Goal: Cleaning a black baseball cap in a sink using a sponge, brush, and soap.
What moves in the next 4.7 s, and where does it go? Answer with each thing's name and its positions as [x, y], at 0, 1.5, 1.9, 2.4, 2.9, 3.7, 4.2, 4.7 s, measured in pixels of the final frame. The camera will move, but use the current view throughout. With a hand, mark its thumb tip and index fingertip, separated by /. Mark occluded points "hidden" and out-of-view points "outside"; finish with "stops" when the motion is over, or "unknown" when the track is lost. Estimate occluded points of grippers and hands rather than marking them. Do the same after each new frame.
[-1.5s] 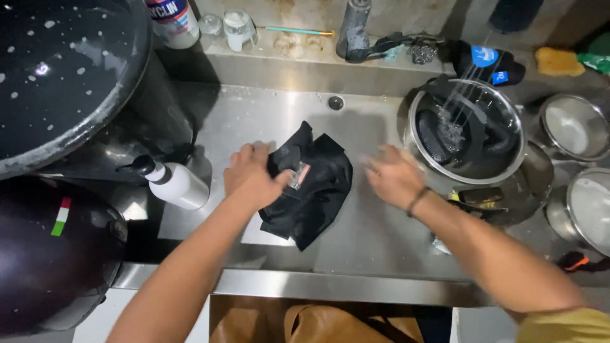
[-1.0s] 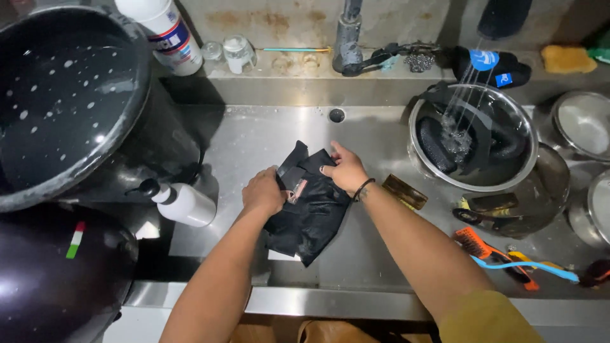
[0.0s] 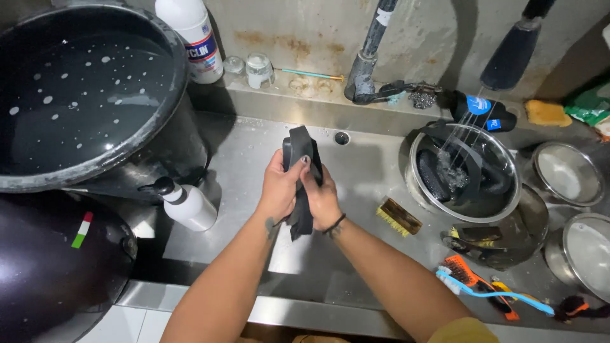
black fabric cap: [300, 176] [310, 167] [303, 164] [308, 170] [313, 182] [314, 182] [331, 182] [309, 200]
left hand: [307, 158]/[301, 155] [301, 159]/[299, 153] [296, 149]/[299, 143] [286, 152]/[290, 152] [300, 161]/[307, 158] [313, 178]/[311, 154] [301, 165]/[293, 136] [289, 162]/[291, 170]
right hand: [302, 164]/[300, 166] [319, 149]/[322, 139] [322, 149]/[317, 157] [335, 158]/[333, 144] [323, 177]/[334, 169] [357, 171]/[368, 153] [361, 174]/[347, 163] [363, 173]/[335, 155]

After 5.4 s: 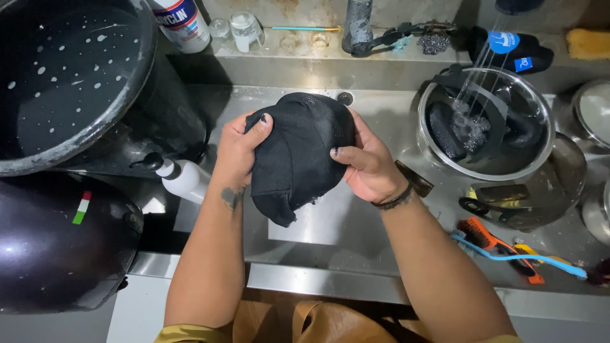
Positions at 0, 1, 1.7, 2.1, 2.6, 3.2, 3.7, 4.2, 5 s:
black fabric cap: [299, 152] [313, 166] [310, 147] [313, 145] [312, 138] [311, 134] [305, 137] [297, 133] [306, 139]
left hand: [270, 112]/[274, 126] [284, 142]/[308, 136] [294, 152]/[300, 122] [294, 154]/[297, 118] [298, 148]/[297, 115] [296, 142]/[294, 113] [290, 140]/[286, 110] [282, 140]/[277, 106] [289, 151]/[285, 117]
right hand: [333, 152]/[333, 106] [351, 124]/[331, 107] [326, 168]/[329, 134] [342, 139]/[339, 137] [360, 139]/[359, 130] [327, 149]/[324, 152] [372, 112]/[366, 118] [361, 95]/[364, 74] [337, 149]/[334, 151]

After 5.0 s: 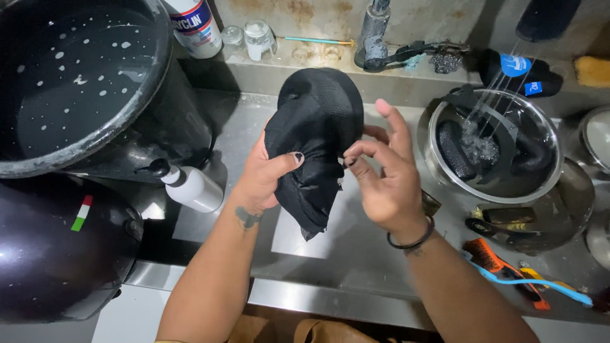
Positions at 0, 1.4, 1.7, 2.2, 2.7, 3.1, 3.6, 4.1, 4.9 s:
black fabric cap: [315, 148] [324, 154] [318, 150] [308, 144] [319, 140] [298, 145] [299, 161] [314, 197] [338, 190]
white pump bottle: [192, 188] [192, 188] [192, 188] [192, 188] [192, 188] [192, 188] [192, 188] [192, 188] [167, 189]
left hand: [299, 159]/[296, 125] [316, 173]/[309, 127] [307, 167]/[300, 123] [299, 162]/[286, 115] [287, 149]/[278, 118] [245, 155]/[217, 142] [219, 132]/[213, 105] [278, 189]/[268, 168] [288, 186]/[276, 176]
right hand: [349, 160]/[346, 162] [341, 176]/[339, 169] [354, 158]/[348, 159] [346, 138]/[355, 122] [346, 134]/[334, 119] [361, 153]/[347, 131] [375, 139]/[356, 103] [351, 178]/[343, 157] [172, 209]/[155, 160]

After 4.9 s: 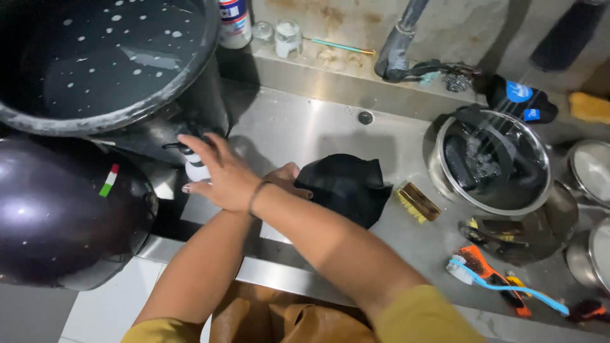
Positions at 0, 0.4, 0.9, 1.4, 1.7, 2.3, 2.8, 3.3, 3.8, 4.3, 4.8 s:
black fabric cap: [345, 188] [336, 205] [336, 198] [336, 202] [336, 202] [334, 201] [329, 203] [323, 197] [324, 194] [323, 182] [334, 173]
white pump bottle: [197, 165] [253, 142] [408, 229] [410, 231] [412, 223] [468, 242] [479, 230] stops
wooden brush with yellow bristles: [418, 202] [418, 202] [418, 202] [418, 202] [418, 202] [418, 202] [418, 202] [403, 196] [458, 122] [345, 140] [303, 173]
left hand: [299, 179]/[286, 169] [309, 183]/[296, 182] [309, 189]/[301, 187] [310, 200]/[299, 199] [310, 183]/[295, 179] [308, 189]/[318, 178] [299, 182]/[306, 171] [297, 174]/[303, 156] [298, 182]/[304, 155] [302, 208]/[293, 160] [309, 209]/[299, 166]
right hand: [192, 188]/[185, 137] [276, 141]/[300, 106] [391, 193]/[385, 164] [393, 193]/[391, 166] [395, 187]/[395, 159] [490, 222]/[520, 191] [499, 220]/[538, 206] [412, 202]/[410, 170] [454, 131]/[471, 109] [339, 153]/[336, 145] [308, 176]/[300, 167]

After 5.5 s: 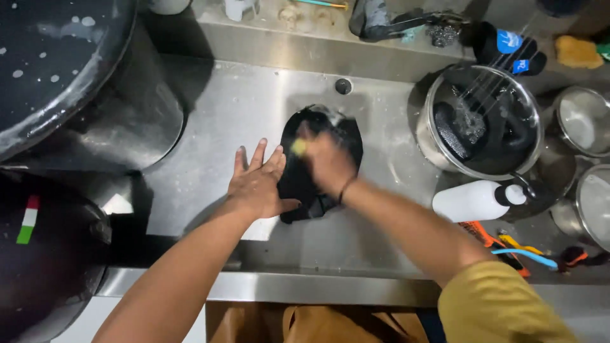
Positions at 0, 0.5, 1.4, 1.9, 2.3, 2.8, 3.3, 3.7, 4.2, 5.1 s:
black fabric cap: [320, 164] [319, 164] [309, 183] [309, 184] [310, 176] [312, 173] [310, 171] [306, 172] [307, 171] [305, 177]
wooden brush with yellow bristles: [303, 145] [334, 109] [319, 157] [328, 138] [309, 158] [297, 174] [314, 184] [343, 161] [345, 154] [297, 154]
left hand: [301, 203]/[284, 157] [301, 192]/[283, 160] [300, 253]/[308, 211] [290, 243]/[308, 212] [296, 223]/[306, 209] [293, 223]/[303, 208] [290, 222]/[305, 207] [291, 223]/[306, 206] [290, 225]/[306, 208] [284, 239]/[305, 224]
right hand: [310, 155]/[303, 135] [334, 120]/[345, 91] [313, 165]/[317, 151] [316, 151]/[322, 142] [312, 169]/[315, 158] [302, 174]/[307, 160] [315, 176]/[322, 161] [337, 169]/[347, 158] [342, 166]/[353, 156] [298, 160]/[307, 151]

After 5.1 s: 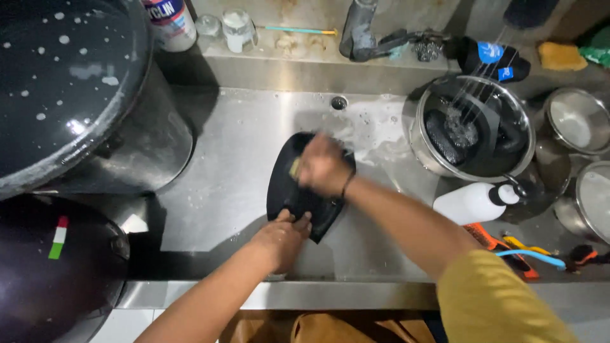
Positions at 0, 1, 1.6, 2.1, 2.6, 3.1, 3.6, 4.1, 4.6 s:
black fabric cap: [307, 188] [322, 181] [307, 186] [308, 178] [314, 183] [319, 180] [320, 183] [316, 181] [316, 193]
wooden brush with yellow bristles: [299, 167] [459, 117] [340, 161] [327, 177] [317, 191] [300, 185] [361, 134] [346, 144] [320, 159]
left hand: [290, 248]/[310, 233] [305, 192]/[312, 171] [306, 229]/[284, 183] [302, 225]/[283, 179] [299, 227]/[282, 183] [296, 224]/[284, 184] [298, 218]/[282, 184] [287, 193]/[286, 162] [285, 194]/[284, 162]
right hand: [300, 172]/[308, 163] [444, 110]/[459, 113] [324, 194]/[325, 185] [316, 200]/[315, 185] [311, 197]/[315, 190] [298, 177]/[304, 172] [354, 143]/[363, 131] [327, 163]/[332, 156] [311, 167]/[313, 145]

